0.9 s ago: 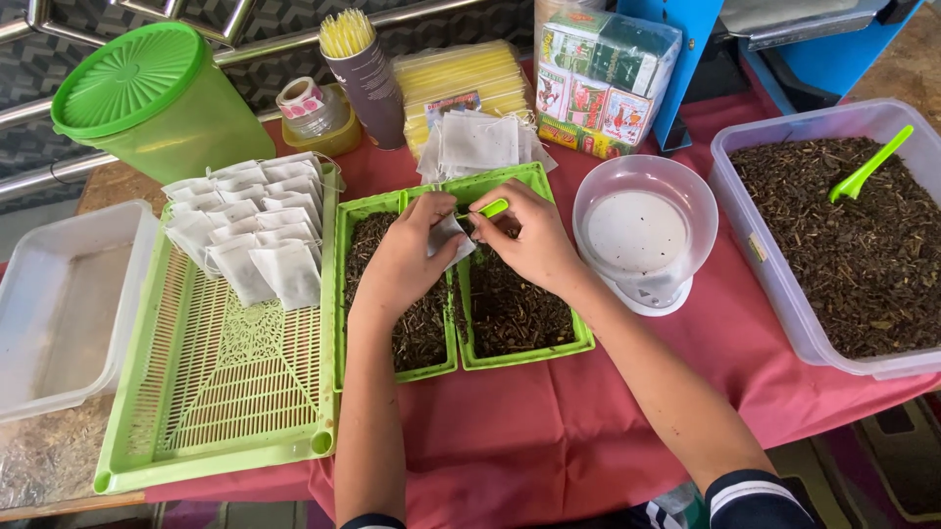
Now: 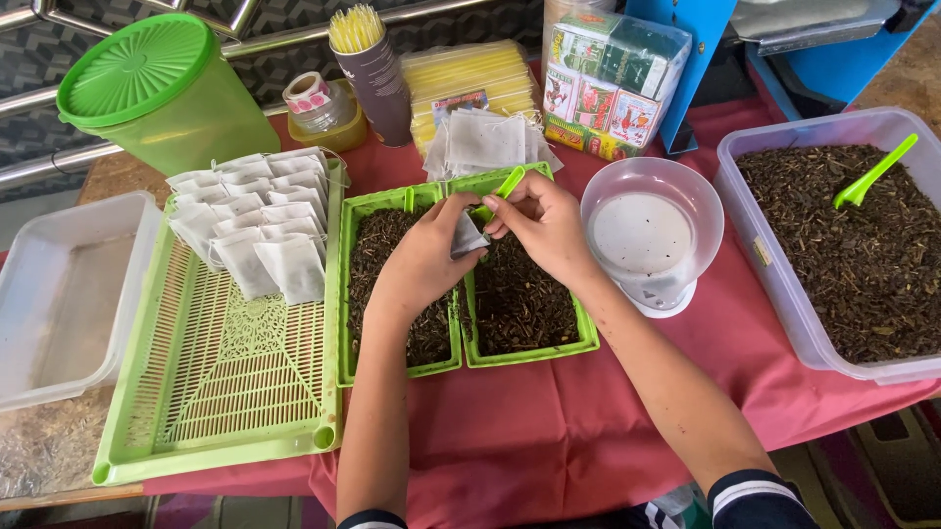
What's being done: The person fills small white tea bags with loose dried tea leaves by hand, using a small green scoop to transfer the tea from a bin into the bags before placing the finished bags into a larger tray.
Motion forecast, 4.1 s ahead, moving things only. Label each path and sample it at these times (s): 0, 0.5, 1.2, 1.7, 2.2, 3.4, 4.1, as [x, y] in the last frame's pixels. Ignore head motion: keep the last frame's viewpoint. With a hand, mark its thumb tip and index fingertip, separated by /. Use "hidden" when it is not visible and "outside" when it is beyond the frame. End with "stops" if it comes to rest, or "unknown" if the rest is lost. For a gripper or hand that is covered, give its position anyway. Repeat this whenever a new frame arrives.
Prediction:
small green scoop: [498, 194] [486, 192] [489, 179] [483, 183] [456, 195] [422, 196] [467, 206]
left hand: [478, 255]/[481, 198] [473, 244]/[474, 195] [478, 236]/[477, 192] [485, 243]/[473, 183] [481, 242]/[458, 182] [471, 228]/[452, 185] [489, 237]/[468, 197]
right hand: [492, 201]/[495, 203] [486, 203]/[491, 189] [477, 214]/[479, 210] [480, 211]/[476, 203] [482, 212]/[468, 190] [466, 245]/[460, 187] [476, 222]/[468, 196]

